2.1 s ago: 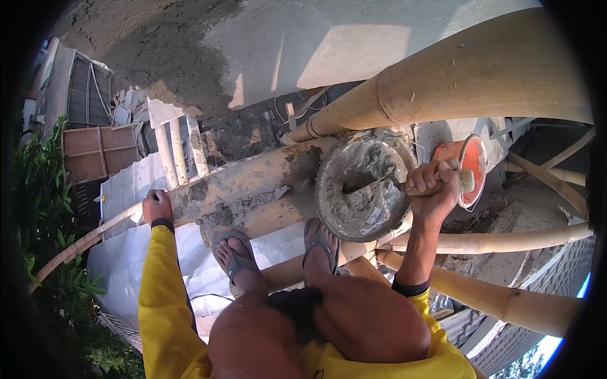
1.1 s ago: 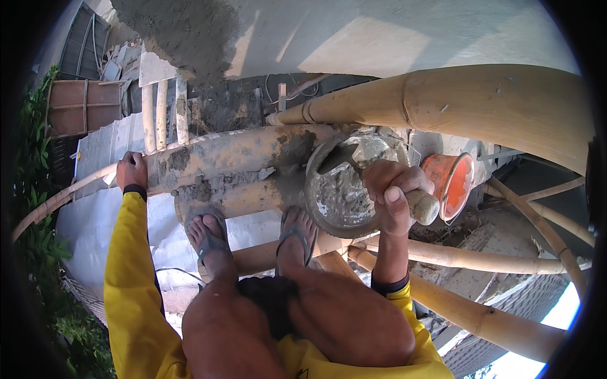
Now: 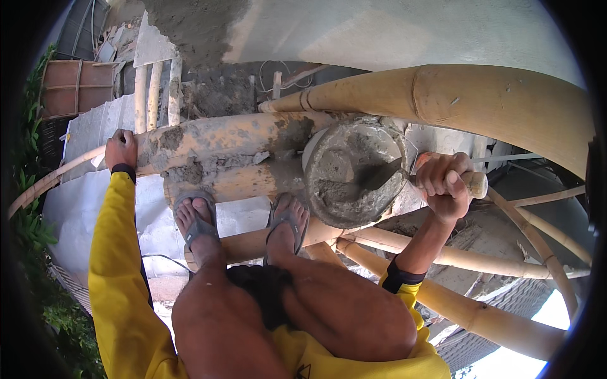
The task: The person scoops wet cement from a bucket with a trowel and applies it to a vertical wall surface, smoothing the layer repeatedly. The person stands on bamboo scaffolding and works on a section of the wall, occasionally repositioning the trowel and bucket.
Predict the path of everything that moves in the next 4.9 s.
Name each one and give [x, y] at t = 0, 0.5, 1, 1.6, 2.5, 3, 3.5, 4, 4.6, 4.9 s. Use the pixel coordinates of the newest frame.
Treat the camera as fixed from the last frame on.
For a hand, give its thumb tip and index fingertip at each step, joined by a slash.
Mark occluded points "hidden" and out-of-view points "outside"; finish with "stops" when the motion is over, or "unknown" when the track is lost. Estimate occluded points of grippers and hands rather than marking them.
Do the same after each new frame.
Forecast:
metal trowel with wooden handle: [406, 174] [409, 163] [411, 165] [416, 198] [426, 160] [394, 184] [386, 176] [406, 170] [422, 193] [419, 170]
right hand: [454, 178]/[453, 186] [469, 178]/[456, 183] [467, 156]/[464, 169] [471, 188]/[469, 198] [476, 172]/[468, 182] [425, 188]/[431, 191] [436, 166]/[436, 176] [462, 162]/[457, 176] [472, 190]/[469, 201] [472, 194]/[461, 204]

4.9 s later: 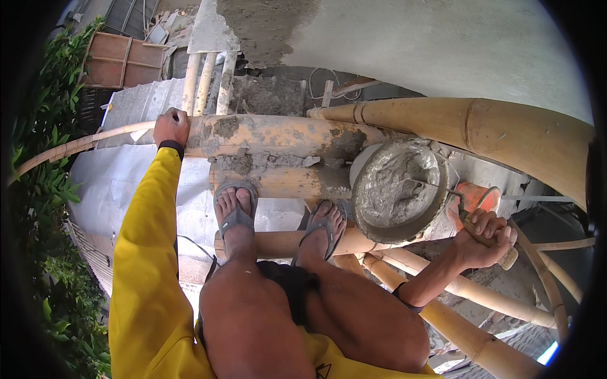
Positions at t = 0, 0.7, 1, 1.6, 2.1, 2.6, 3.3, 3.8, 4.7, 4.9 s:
metal trowel with wooden handle: [459, 197] [418, 178] [448, 210] [427, 198] [449, 199] [452, 199] [466, 188] [459, 200] [470, 192] [445, 195]
right hand: [503, 226]/[491, 235] [473, 191]/[472, 198] [503, 222]/[499, 229] [474, 197]/[474, 208] [486, 193]/[485, 203] [495, 211]/[491, 220] [506, 214]/[496, 218] [515, 207]/[504, 220] [519, 218]/[509, 224] [499, 197]/[486, 206]

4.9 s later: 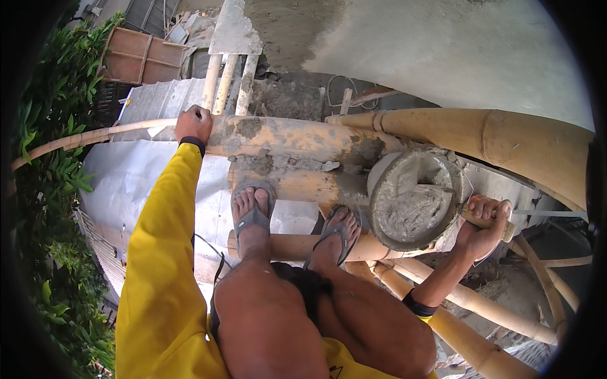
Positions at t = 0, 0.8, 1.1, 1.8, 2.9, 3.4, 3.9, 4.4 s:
metal trowel with wooden handle: [459, 205] [444, 209] [479, 219] [400, 246] [422, 251] [432, 238] [437, 239] [444, 217]
right hand: [511, 208]/[498, 217] [451, 239]/[462, 223] [474, 261]/[484, 256] [387, 261]/[397, 248] [416, 258]/[426, 252] [424, 266]/[433, 260] [434, 266]/[439, 264] [441, 248]/[450, 246]

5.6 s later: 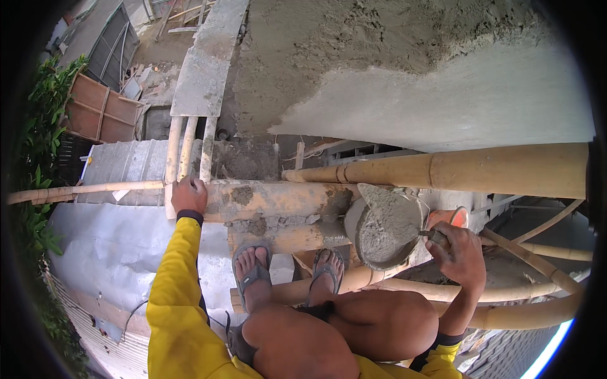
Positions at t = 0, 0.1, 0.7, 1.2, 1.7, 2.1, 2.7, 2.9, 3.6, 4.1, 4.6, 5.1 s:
metal trowel with wooden handle: [402, 222] [410, 239] [398, 260] [396, 225] [314, 234] [374, 84] [414, 237] [396, 255] [345, 210] [349, 110] [322, 116] [364, 85]
right hand: [428, 242]/[436, 226] [430, 259]/[438, 249] [398, 268]/[404, 262] [407, 243]/[413, 241] [353, 239]/[359, 241] [417, 128]/[429, 122] [426, 254]/[431, 252] [401, 263]/[406, 257] [380, 230]/[383, 219] [379, 131]/[383, 126] [340, 123]/[344, 117] [389, 103]/[395, 98]

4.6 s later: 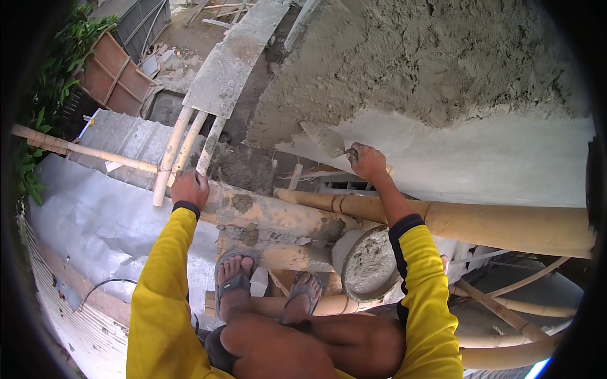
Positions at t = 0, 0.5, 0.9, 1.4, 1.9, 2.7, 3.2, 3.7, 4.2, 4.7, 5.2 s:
metal trowel with wooden handle: [334, 145] [383, 126] [352, 192] [415, 92] [310, 141] [369, 100] [333, 152] [360, 252] [363, 276] [352, 284] [353, 280]
left hand: [200, 174]/[196, 179] [199, 174]/[196, 179] [200, 175]/[197, 179] [201, 177]/[197, 181] [200, 174]/[196, 179] [200, 175]/[196, 179] [199, 175]/[197, 180] [199, 176]/[195, 181] [235, 100]/[226, 82] [384, 2]/outside outside
right hand: [349, 156]/[354, 151] [402, 148]/[408, 145] [398, 216]/[399, 201] [426, 126]/[431, 128] [321, 148]/[327, 141] [397, 130]/[407, 126] [355, 172]/[361, 165] [394, 269]/[406, 256] [395, 304]/[408, 290] [401, 315]/[406, 295] [400, 312]/[405, 297]

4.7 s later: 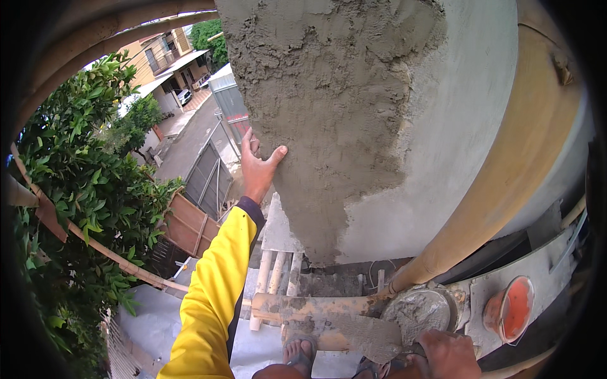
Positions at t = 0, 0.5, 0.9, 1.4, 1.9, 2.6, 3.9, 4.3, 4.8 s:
metal trowel with wooden handle: [377, 341] [376, 337] [376, 337] [367, 335] [434, 313] [427, 332] [430, 346] stops
small orange plastic bucket: [509, 310] [509, 310] [509, 310] [509, 310] [509, 310] [509, 310] [510, 306] [522, 302] [520, 305]
left hand: [287, 147]/[249, 130] [284, 147]/[251, 133] [285, 146]/[262, 132] [267, 149]/[241, 134] [489, 203]/[467, 155] [537, 184]/[529, 132] [504, 240]/[509, 199] [470, 277]/[477, 253] [485, 268]/[495, 242]
right hand: [422, 358]/[424, 336] [417, 354]/[422, 338] [415, 357]/[422, 337] [401, 354]/[416, 334] [446, 336]/[456, 327] [445, 337]/[448, 341] [547, 287]/[545, 291] [561, 286]/[557, 287] [540, 326]/[530, 340]

